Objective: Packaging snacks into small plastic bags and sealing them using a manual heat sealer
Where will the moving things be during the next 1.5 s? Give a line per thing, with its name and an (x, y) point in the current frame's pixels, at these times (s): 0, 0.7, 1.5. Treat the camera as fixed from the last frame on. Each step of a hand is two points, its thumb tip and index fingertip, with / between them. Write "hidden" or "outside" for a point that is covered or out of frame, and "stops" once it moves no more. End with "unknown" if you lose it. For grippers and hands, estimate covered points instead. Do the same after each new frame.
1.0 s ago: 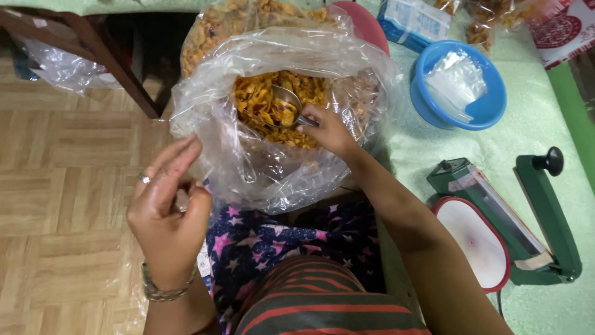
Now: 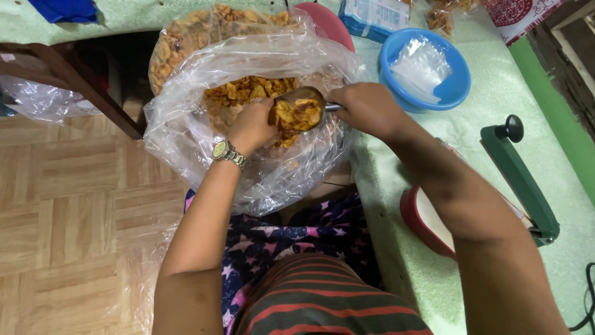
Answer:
metal scoop: (303, 109) (295, 98) hidden
small clear plastic snack bag: (282, 136) (269, 112) (269, 118)
left hand: (273, 133)/(275, 111) (267, 116)/(268, 113) (272, 63)/(287, 71)
right hand: (335, 117)/(335, 107) (332, 94)/(326, 102) (284, 142)/(269, 104)

